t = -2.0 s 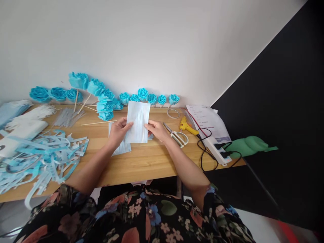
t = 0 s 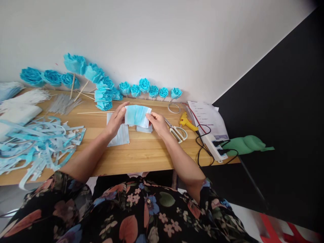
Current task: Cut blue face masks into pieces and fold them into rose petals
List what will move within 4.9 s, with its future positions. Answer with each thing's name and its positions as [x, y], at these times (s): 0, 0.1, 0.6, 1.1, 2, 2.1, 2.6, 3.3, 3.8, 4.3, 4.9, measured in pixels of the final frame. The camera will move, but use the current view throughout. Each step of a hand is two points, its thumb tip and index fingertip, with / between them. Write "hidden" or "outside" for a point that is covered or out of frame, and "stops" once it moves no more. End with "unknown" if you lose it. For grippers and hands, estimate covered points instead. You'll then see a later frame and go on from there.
light blue face mask: [137, 115] [137, 116] [138, 115] [138, 116] [138, 123] [138, 123] [138, 123] [138, 122] [137, 120] [138, 118] [142, 116]
right hand: [146, 114]/[149, 121] [146, 114]/[149, 121] [147, 114]/[148, 120] [148, 113]/[151, 120] [142, 118]/[142, 119] [143, 117]/[143, 120] [144, 117]/[144, 119] [145, 115]/[145, 118] [149, 112]/[151, 117] [152, 110]/[152, 117] [156, 108]/[156, 114]

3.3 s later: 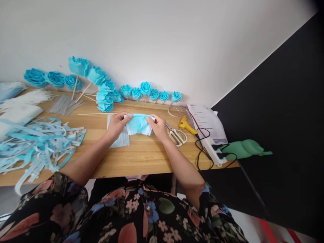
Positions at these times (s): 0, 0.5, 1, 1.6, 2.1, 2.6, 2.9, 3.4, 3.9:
light blue face mask: [138, 124] [138, 122] [139, 120] [143, 118] [146, 120] [146, 120] [135, 121] [137, 125] [138, 126]
left hand: [135, 117]/[132, 120] [133, 114]/[129, 117] [130, 113]/[128, 116] [127, 111]/[131, 105] [136, 120]/[139, 117] [139, 123]/[142, 118] [131, 112]/[131, 117] [135, 116]/[132, 122] [134, 115]/[129, 122]
right hand: [146, 117]/[146, 120] [150, 114]/[151, 120] [153, 113]/[153, 119] [156, 111]/[156, 117] [154, 112]/[154, 118] [153, 111]/[153, 113] [154, 111]/[149, 109] [147, 116]/[145, 116] [151, 114]/[153, 122]

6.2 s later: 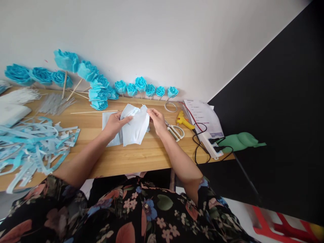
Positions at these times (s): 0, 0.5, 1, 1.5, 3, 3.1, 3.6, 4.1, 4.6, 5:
light blue face mask: [135, 124] [135, 121] [137, 116] [135, 115] [137, 117] [137, 118] [132, 116] [141, 117] [135, 114] [141, 113]
left hand: [134, 117]/[131, 118] [133, 114]/[131, 116] [133, 115]/[131, 118] [129, 112]/[129, 114] [131, 116]/[128, 121] [134, 119]/[129, 122] [130, 114]/[127, 119] [138, 122]/[133, 125] [125, 109]/[121, 115] [131, 115]/[127, 116]
right hand: [147, 109]/[146, 113] [140, 117]/[141, 118] [146, 111]/[145, 115] [137, 120]/[138, 119] [142, 117]/[139, 112] [141, 117]/[139, 112] [141, 115]/[140, 109] [150, 108]/[150, 113] [144, 112]/[146, 100] [156, 104]/[160, 113]

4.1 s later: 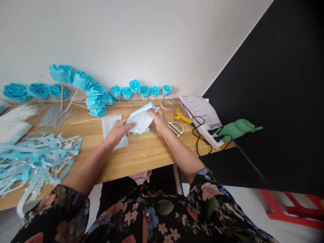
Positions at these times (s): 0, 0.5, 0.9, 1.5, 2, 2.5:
light blue face mask: [140, 118] [133, 116] [139, 115] [134, 114] [131, 111] [129, 110]
left hand: [138, 123]/[133, 127] [124, 113]/[121, 119] [130, 117]/[127, 119] [121, 111]/[119, 113] [115, 108]/[113, 115] [110, 105]/[110, 104]
right hand: [148, 109]/[148, 113] [142, 113]/[143, 101] [153, 103]/[157, 112] [151, 104]/[157, 113] [150, 105]/[153, 113] [148, 107]/[153, 114]

